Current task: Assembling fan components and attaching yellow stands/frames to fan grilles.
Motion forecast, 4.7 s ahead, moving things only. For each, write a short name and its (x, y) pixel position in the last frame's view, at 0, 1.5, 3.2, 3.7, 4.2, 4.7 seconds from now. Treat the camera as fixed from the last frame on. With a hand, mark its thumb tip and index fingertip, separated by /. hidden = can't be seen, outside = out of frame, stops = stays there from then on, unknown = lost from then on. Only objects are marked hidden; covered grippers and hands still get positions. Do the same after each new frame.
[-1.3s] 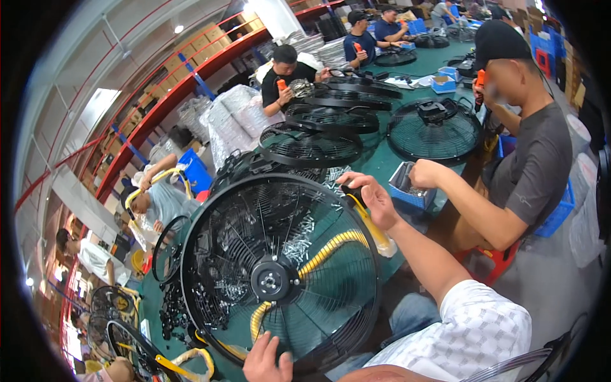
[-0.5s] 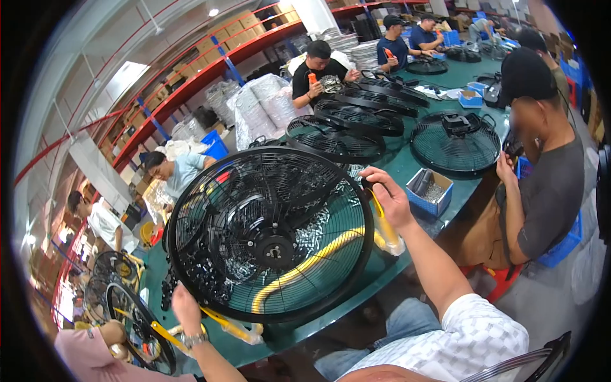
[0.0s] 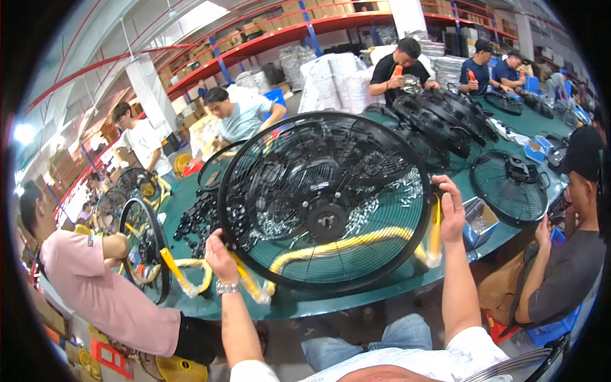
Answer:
black fan grille mounted on yellow stand: (326, 212) (325, 209) (324, 210) (306, 220) (244, 211) (191, 192)
left hand: (214, 237)/(221, 232) (218, 231)/(228, 231) (213, 242)/(212, 227) (195, 216)/(209, 214) (229, 287)/(219, 284) (241, 295)/(235, 292)
right hand: (444, 196)/(439, 187) (451, 236)/(435, 237) (435, 244)/(424, 244) (436, 254)/(431, 264) (383, 254)/(374, 254) (210, 216)/(218, 224)

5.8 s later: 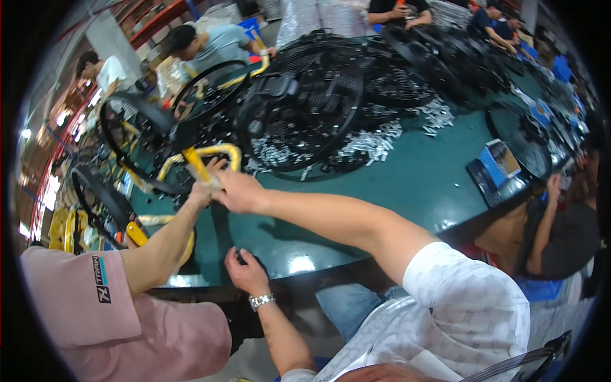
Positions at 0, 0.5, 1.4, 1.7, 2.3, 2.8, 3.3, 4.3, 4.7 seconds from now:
yellow tubular fan stand: hidden hidden outside outside outside outside outside outside (305, 303)
left hand: (242, 252)/(235, 250) (238, 239)/(232, 239) (343, 381)/(335, 381) outside outside outside outside outside outside
right hand: (217, 197)/(217, 175) (455, 232)/(454, 226) (354, 260)/(344, 253) (317, 261)/(300, 251) (316, 242)/(298, 232) (319, 239)/(299, 231) (317, 245)/(298, 236) (359, 306)/(334, 296) (463, 261)/(452, 247)

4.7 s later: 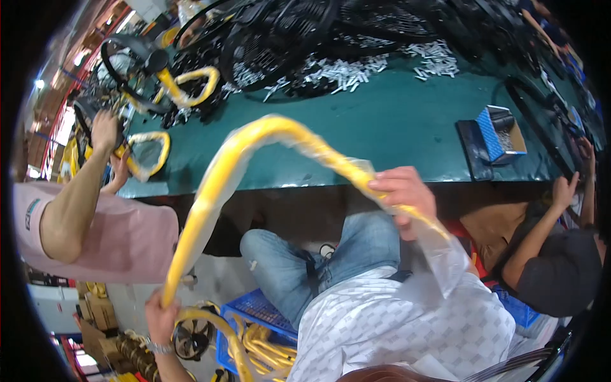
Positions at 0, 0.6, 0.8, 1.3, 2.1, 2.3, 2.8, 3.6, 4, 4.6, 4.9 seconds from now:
yellow tubular fan stand: (202, 210) (345, 119) (346, 108) (346, 102) (342, 104) (341, 101) (332, 103) stops
black fan grille with motor: hidden (552, 141) (552, 141) (552, 141) (552, 141) (552, 141) (529, 112) hidden (547, 59) (364, 111) (335, 150)
left hand: (176, 303)/(171, 299) (225, 124)/(230, 120) (161, 123)/(188, 113) (204, 142)/(206, 144) (178, 118)/(178, 108) (208, 139)/(209, 136) (223, 155)/(222, 149) (233, 166)/(224, 156) (238, 211)/(244, 171) (245, 220)/(277, 177) (207, 201)/(241, 167)
right hand: (394, 222)/(388, 200) (480, 105)/(478, 107) (459, 106)/(464, 107) (443, 150)/(460, 139) (427, 246)/(441, 206) unknown

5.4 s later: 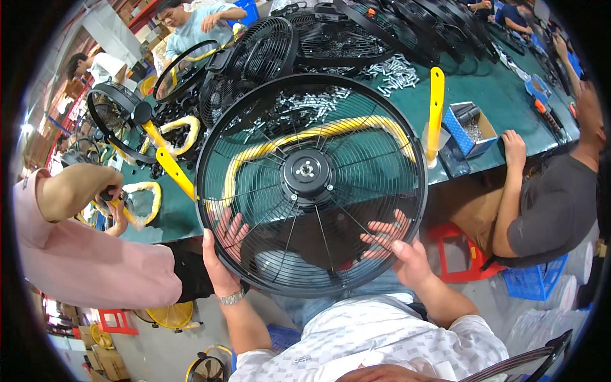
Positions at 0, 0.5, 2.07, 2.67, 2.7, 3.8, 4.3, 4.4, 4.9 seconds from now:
black fan grille with motor: (309, 180) (320, 180) (347, 195) (347, 198) (347, 197) (339, 195) (337, 191) (337, 187) (316, 178)
black plastic spacer: hidden hidden hidden hidden hidden (229, 152) (262, 161) stops
left hand: (203, 231)/(218, 209) (185, 178)/(192, 176) (245, 140)/(250, 137) (203, 144)/(200, 145) (206, 144)/(200, 144) (220, 151)/(231, 144) (211, 143)/(222, 135) (206, 139)/(216, 132) (213, 163)/(224, 149)
right hand: (394, 244)/(397, 207) (402, 254)/(399, 218) (411, 245)/(410, 241) (408, 243)/(407, 242) (408, 243)/(407, 242) (405, 245)/(404, 242) (408, 247)/(404, 245) (410, 245)/(404, 245) (441, 184)/(439, 162)

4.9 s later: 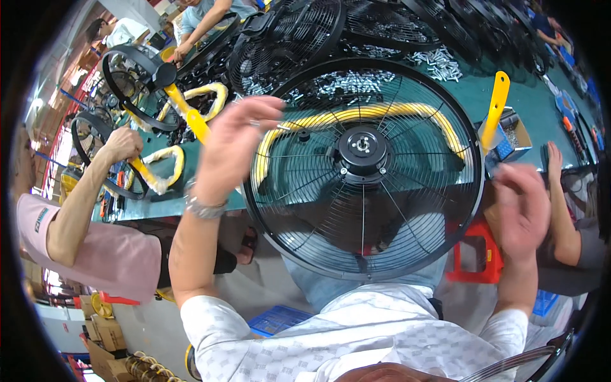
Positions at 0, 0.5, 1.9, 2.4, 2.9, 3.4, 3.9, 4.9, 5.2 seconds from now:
silver bolt: (256, 123) (278, 162) (256, 138) hidden hidden hidden (241, 144) hidden hidden
black plastic spacer: hidden hidden (173, 141) hidden hidden hidden hidden (245, 144) (244, 145)
black plastic spacer: (304, 136) (304, 136) (304, 136) (304, 136) (304, 136) (304, 136) (304, 136) (304, 136) (324, 126)
left hand: (256, 131)/(273, 117) (278, 150)/(280, 144) (170, 147)/(166, 136) (244, 144)/(251, 141) (242, 143)/(248, 145) (244, 147)/(250, 148) (226, 140)/(232, 138) (221, 143)/(232, 143) (148, 138)/(155, 128)
right hand: (502, 187)/(503, 166) (331, 155)/(324, 145) (261, 139)/(257, 137) (259, 146)/(259, 140) (258, 143)/(249, 127) (260, 147)/(251, 136) (253, 144)/(256, 134) (272, 113)/(268, 107) (299, 138)/(300, 131)

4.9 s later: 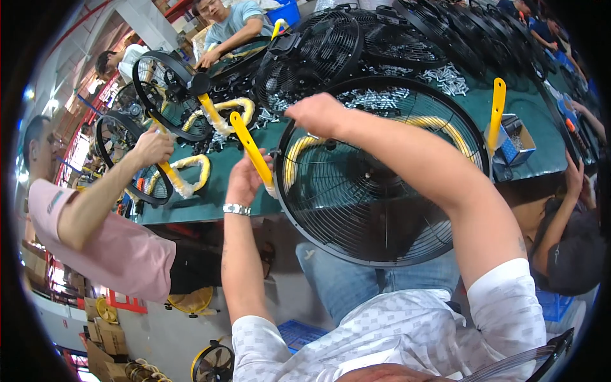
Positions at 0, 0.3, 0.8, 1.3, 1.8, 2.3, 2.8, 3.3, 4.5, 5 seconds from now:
silver bolt: hidden (312, 136) (361, 138) (418, 143) (472, 153) (471, 153) hidden hidden (489, 161) (487, 160)
black plastic spacer: (330, 144) (349, 134) (398, 109) (510, 178) (484, 194) (498, 187) hidden hidden (507, 163) (495, 162)
left hand: (252, 150)/(261, 151) (190, 133)/(196, 126) (308, 135)/(314, 133) (382, 115)/(377, 109) (470, 155)/(466, 149) (472, 159)/(473, 149) (473, 160)/(483, 153) stops
right hand: (301, 124)/(297, 119) (325, 148)/(326, 142) (398, 117)/(385, 107) (508, 188)/(509, 171) (474, 206)/(483, 190) (491, 192)/(493, 182) (490, 165)/(492, 157) (501, 165)/(500, 157) (506, 167)/(504, 155) (493, 165)/(493, 155)

